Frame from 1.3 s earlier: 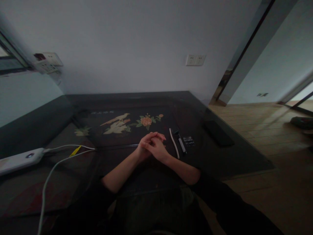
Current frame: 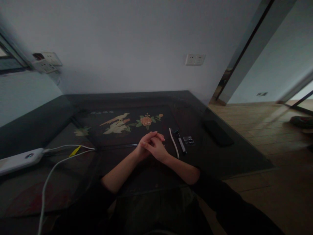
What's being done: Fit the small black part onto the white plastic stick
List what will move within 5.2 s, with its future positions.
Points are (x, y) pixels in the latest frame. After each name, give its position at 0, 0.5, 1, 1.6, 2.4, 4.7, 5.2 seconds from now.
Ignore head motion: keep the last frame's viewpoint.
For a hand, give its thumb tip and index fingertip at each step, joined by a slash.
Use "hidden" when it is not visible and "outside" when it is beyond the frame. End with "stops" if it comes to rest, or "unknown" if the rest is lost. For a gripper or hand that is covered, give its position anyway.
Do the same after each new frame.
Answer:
left hand: (157, 132)/(161, 141) (156, 132)/(160, 141) (155, 133)/(162, 142) (156, 133)/(162, 142) (157, 133)/(162, 142) (157, 132)/(159, 128) (152, 133)/(155, 133)
right hand: (139, 143)/(144, 144) (139, 142)/(141, 142) (141, 142)/(139, 142) (142, 141)/(139, 143) (141, 142)/(140, 143) (142, 139)/(145, 126) (166, 132)/(165, 130)

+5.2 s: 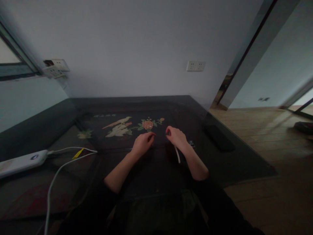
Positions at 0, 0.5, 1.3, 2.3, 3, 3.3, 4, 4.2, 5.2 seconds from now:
white plastic stick: (176, 149) (176, 150) (160, 150) (136, 148) (134, 148) (132, 148) (143, 152) (142, 152) (140, 156)
black and grey razor handle: hidden hidden hidden (184, 149) (180, 149) (165, 153) (156, 150) (155, 152) (152, 152)
small clear cartridge case: (191, 144) (191, 144) (191, 144) (191, 144) (191, 144) (191, 144) (191, 144) (191, 144) (185, 146)
left hand: (154, 137)/(157, 137) (155, 140)/(159, 139) (155, 138)/(155, 143) (136, 138)/(136, 141) (134, 139)/(133, 140) (136, 140)/(133, 138) (144, 142)/(143, 141) (145, 140)/(145, 140) (152, 142)/(154, 140)
right hand: (167, 136)/(166, 134) (171, 141)/(168, 138) (154, 143)/(153, 137) (179, 140)/(182, 136) (174, 143)/(176, 142) (160, 146)/(162, 146) (153, 142)/(156, 145) (151, 142)/(155, 145) (180, 144)/(182, 140)

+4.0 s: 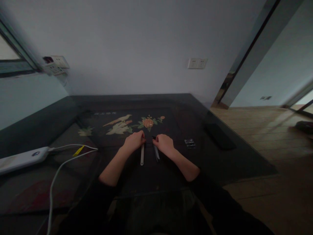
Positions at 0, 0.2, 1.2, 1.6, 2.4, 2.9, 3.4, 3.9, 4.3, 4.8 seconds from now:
small clear cartridge case: (190, 142) (190, 142) (185, 145) (166, 145) (160, 144) stops
left hand: (144, 140)/(143, 139) (146, 138)/(145, 138) (152, 140)/(154, 138) (152, 139)/(153, 137) (151, 139)/(153, 136) (151, 139)/(153, 136) (151, 138)/(153, 136) (150, 136)/(152, 135) (145, 131)/(147, 131) (137, 125)/(138, 130)
right hand: (153, 140)/(156, 143) (151, 140)/(155, 143) (180, 142)/(182, 139) (163, 143)/(165, 140) (157, 150)/(158, 141) (158, 153)/(157, 142) (158, 153)/(157, 142) (157, 151)/(157, 141) (159, 135)/(161, 136) (171, 122)/(172, 129)

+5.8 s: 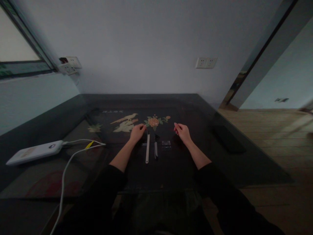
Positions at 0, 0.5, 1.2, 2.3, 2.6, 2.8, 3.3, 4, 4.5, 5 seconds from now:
black and grey razor handle: (156, 147) (156, 147) (156, 147) (156, 147) (156, 147) (156, 147) (156, 147) (156, 147) (157, 147) (159, 138)
left hand: (146, 126)/(146, 131) (146, 127)/(146, 131) (146, 126)/(146, 131) (147, 127)/(147, 131) (147, 127)/(147, 131) (146, 127)/(147, 131) (146, 126)/(146, 129) (157, 141)/(153, 143) (159, 143)/(154, 145) (160, 133)/(157, 138)
right hand: (174, 123)/(175, 131) (174, 124)/(175, 132) (173, 125)/(174, 132) (172, 126)/(173, 133) (172, 126)/(173, 133) (172, 126)/(173, 133) (170, 128)/(172, 134) (165, 132)/(167, 137) (165, 131)/(167, 137) (167, 127)/(167, 130)

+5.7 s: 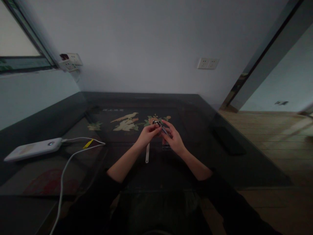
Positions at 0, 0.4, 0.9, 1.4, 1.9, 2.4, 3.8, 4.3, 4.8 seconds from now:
black and grey razor handle: (164, 130) (166, 132) (170, 134) (166, 128) (165, 127) (166, 127) (168, 126) (170, 125) (174, 138)
small black razor head: (156, 122) (159, 123) (164, 123) (161, 124) (160, 123) (160, 125) (156, 124) stops
left hand: (163, 128)/(161, 132) (164, 130)/(164, 133) (164, 132)/(163, 129) (160, 126)/(160, 125) (160, 125)/(160, 124) (160, 126)/(159, 126) stops
right hand: (161, 133)/(162, 121) (165, 128)/(163, 124) (167, 126)/(164, 129) (165, 129)/(165, 125) (165, 129)/(163, 123) (164, 131)/(163, 124) (167, 128)/(165, 123) (169, 125)/(167, 122) (171, 133)/(171, 127)

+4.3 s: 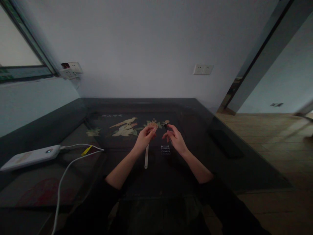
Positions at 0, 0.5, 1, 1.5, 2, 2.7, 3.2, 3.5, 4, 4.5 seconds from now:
white plastic stick: (147, 153) (147, 153) (147, 153) (147, 153) (147, 153) (147, 153) (147, 153) (146, 155) (156, 137) (168, 134)
black and grey razor handle: (168, 129) (173, 142) (175, 149) stops
small black razor head: (155, 129) (155, 130) (155, 130) (155, 130) (154, 130) (150, 127) (146, 126) (147, 126) (148, 123) (155, 126)
left hand: (157, 129)/(156, 130) (157, 130)/(156, 131) (157, 130)/(157, 131) (157, 130)/(156, 131) (157, 130)/(156, 130) (153, 127)/(151, 129) (150, 126)/(148, 127) (151, 126)/(149, 127) (150, 125)/(148, 125) (153, 127)/(155, 126)
right hand: (167, 130)/(165, 126) (170, 138)/(169, 131) (172, 143)/(171, 139) (173, 143)/(173, 141) (173, 144)/(172, 140) (168, 135)/(169, 136) (146, 147)/(149, 141) (148, 147)/(148, 141) (157, 135)/(157, 128) (167, 129)/(163, 131)

